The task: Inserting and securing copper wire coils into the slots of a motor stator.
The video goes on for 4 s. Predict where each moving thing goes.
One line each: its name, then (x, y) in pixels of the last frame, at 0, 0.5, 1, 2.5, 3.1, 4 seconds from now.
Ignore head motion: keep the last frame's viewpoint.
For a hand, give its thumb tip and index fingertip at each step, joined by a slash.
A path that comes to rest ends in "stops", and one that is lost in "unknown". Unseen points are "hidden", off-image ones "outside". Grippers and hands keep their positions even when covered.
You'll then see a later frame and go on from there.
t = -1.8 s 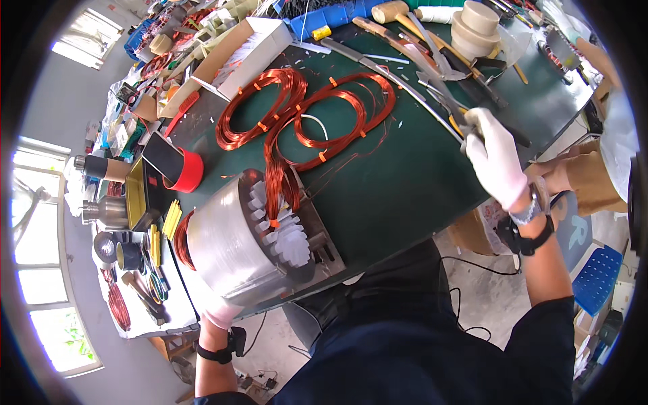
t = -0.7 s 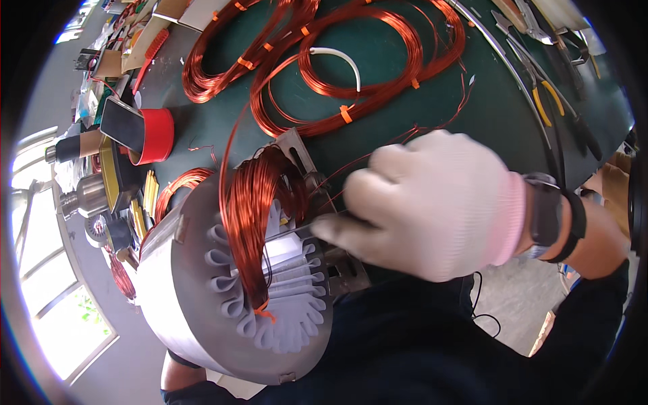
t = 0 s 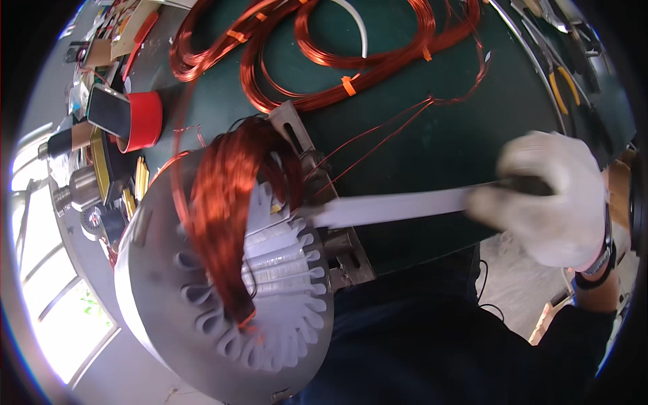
flat metal blade tool: (415, 205) (475, 166) (567, 95) stops
long metal rod tool with black handle: (569, 73) (569, 73) (550, 61) (424, 154) (387, 139) hidden
left hand: (233, 264)/(226, 238) (233, 249)/(216, 232) (236, 249)/(222, 232) (241, 249)/(213, 242) (229, 255)/(204, 243) (237, 256)/(221, 244)

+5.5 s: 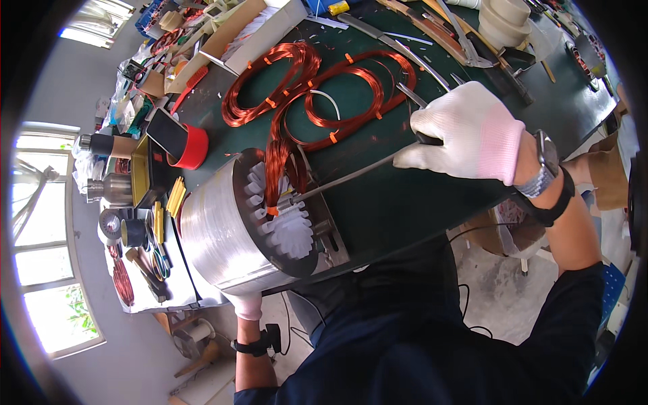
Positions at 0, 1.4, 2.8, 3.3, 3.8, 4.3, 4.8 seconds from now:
long metal rod tool with black handle: (352, 176) (375, 177) (379, 182) stops
left hand: (241, 267)/(229, 257) (259, 280)/(255, 272) (253, 277)/(248, 266) (250, 281)/(247, 265) (256, 280)/(252, 269) (254, 281)/(248, 268) (248, 285)/(249, 269)
right hand: (401, 159)/(440, 138) (431, 164)/(466, 151) (434, 172)/(466, 161) (433, 177)/(471, 164) (438, 172)/(467, 163) (433, 175)/(467, 166) (433, 175)/(465, 167)

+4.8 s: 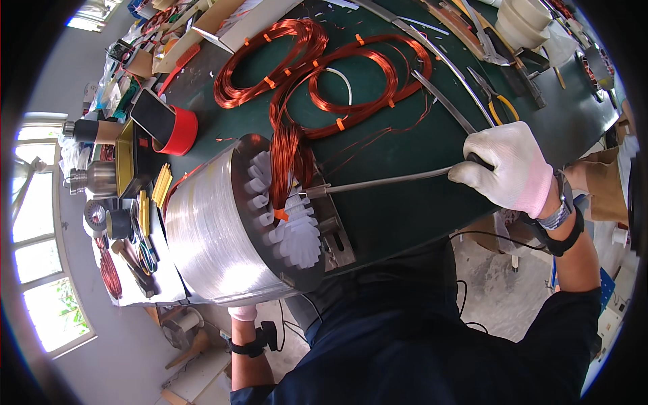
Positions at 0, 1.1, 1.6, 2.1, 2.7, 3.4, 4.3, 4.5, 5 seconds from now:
long metal rod tool with black handle: (390, 181) (446, 144) (430, 146) (412, 148) (392, 159) (427, 147) (429, 140) (429, 139) (406, 142)
yellow slot wedge strip: hidden hidden hidden hidden hidden (229, 229) (260, 206) (254, 209) (252, 206)
left hand: (239, 278)/(239, 261) (242, 255)/(241, 247) (244, 261)/(240, 254) (151, 199)/(150, 191) (162, 180)/(165, 178) (218, 242)/(221, 233) (244, 216)/(248, 208) (234, 224)/(232, 227) (242, 216)/(242, 229)
right hand: (450, 173)/(481, 167) (455, 147)/(467, 140) (434, 142)/(437, 131) (413, 156)/(417, 138) (418, 163)/(405, 165) (424, 167)/(426, 161) (436, 143)/(441, 141) (444, 141)/(451, 138) (443, 139)/(468, 134)

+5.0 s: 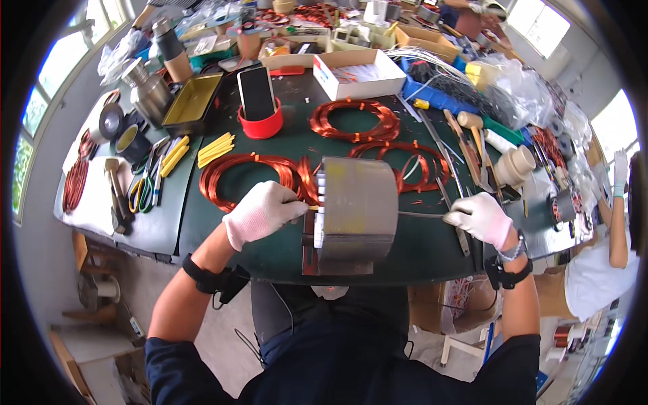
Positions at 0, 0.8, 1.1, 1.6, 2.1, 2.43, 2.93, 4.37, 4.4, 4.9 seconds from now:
long metal rod tool with black handle: (423, 215) (469, 63) (423, 75) (489, 139) (476, 207) stops
yellow slot wedge strip: (313, 208) (320, 210) (333, 213) hidden hidden hidden hidden hidden hidden hidden
thick bundle of copper wire coils: (354, 120) (354, 120) (354, 120) (354, 120) (354, 120) (354, 120) (354, 120) (322, 54) (313, 49) (263, 72)
looped copper coils with white sleeve: (405, 166) (405, 166) (405, 166) (405, 166) (405, 166) (405, 166) (405, 166) (379, 134) (376, 134) (392, 143)
left hand: (304, 210)/(289, 221) (307, 210)/(293, 216) (323, 214)/(306, 217) (275, 211)/(286, 211) (261, 243)/(260, 227) (254, 240)/(253, 227) (252, 189)/(258, 178) (251, 29)/(252, 18) (239, 23)/(240, 13) (137, 49)/(155, 26)
right hand: (446, 218)/(458, 222) (402, 155)/(406, 142) (380, 152)/(387, 145) (457, 184)/(456, 180) (434, 236)/(444, 214) (375, 232)/(377, 214) (430, 195)/(428, 189) (385, 111)/(379, 101) (384, 109)/(380, 99) (367, 168)/(364, 168)

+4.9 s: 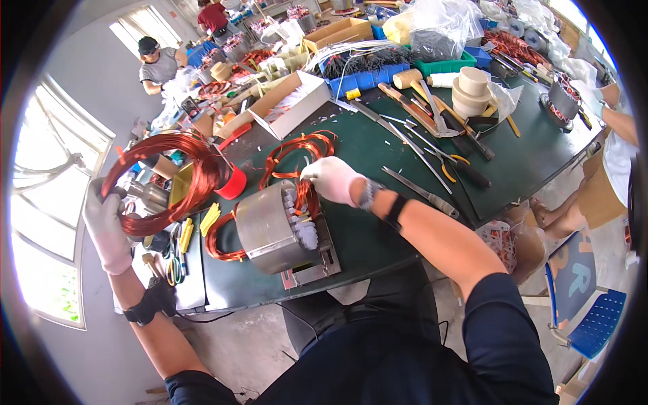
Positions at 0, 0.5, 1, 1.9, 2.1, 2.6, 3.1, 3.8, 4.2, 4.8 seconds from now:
flat metal blade tool: (420, 192) (406, 170) hidden hidden hidden hidden hidden hidden hidden hidden
thick bundle of copper wire coils: (162, 184) (215, 189) (367, 209) (385, 196) (379, 196) (380, 197) (380, 195) (372, 197) (362, 194) (356, 167)
left hand: (112, 198)/(114, 180) (144, 195)/(147, 172) (287, 214)/(290, 195) (370, 205)/(350, 169) (407, 233)/(405, 205) (419, 222)/(417, 223) (417, 227)/(414, 229) (381, 276)/(390, 259) (253, 284)/(254, 275) (251, 281)/(254, 270)
right hand: (313, 182)/(312, 182) (408, 192)/(408, 189) (434, 242)/(429, 195) (430, 161)/(422, 155) (434, 173)/(427, 170) (439, 199)/(429, 198) (518, 143)/(510, 140) (365, 178)/(356, 162) (358, 165)/(360, 165) (406, 229)/(404, 224)

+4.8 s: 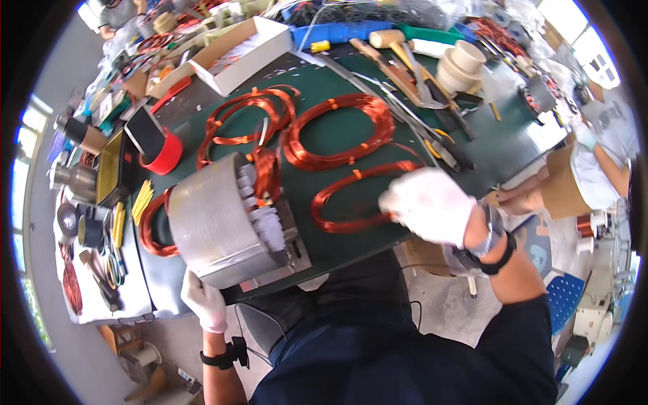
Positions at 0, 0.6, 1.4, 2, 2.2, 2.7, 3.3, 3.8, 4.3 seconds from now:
thick bundle of copper wire coils: (337, 133) (352, 135) (347, 136) stops
thin copper wire coil: (364, 195) (369, 197) (379, 199) (384, 190) (393, 207) (391, 215) (372, 224) (386, 191) (394, 208)
left hand: (201, 273)/(203, 260) (223, 257)/(221, 248) (365, 270)/(361, 231) (347, 207)/(343, 216) (374, 221)/(356, 220) (357, 214)/(348, 229) (329, 200)/(347, 227) (332, 221)/(345, 224) (375, 254)/(381, 245)
right hand: (396, 214)/(394, 208) (361, 109)/(356, 97) (417, 176)/(409, 165) (425, 179)/(423, 177) (418, 204)/(421, 200) (420, 185)/(424, 199) (372, 245)/(354, 186) (384, 247)/(373, 216) (394, 216)/(384, 214)

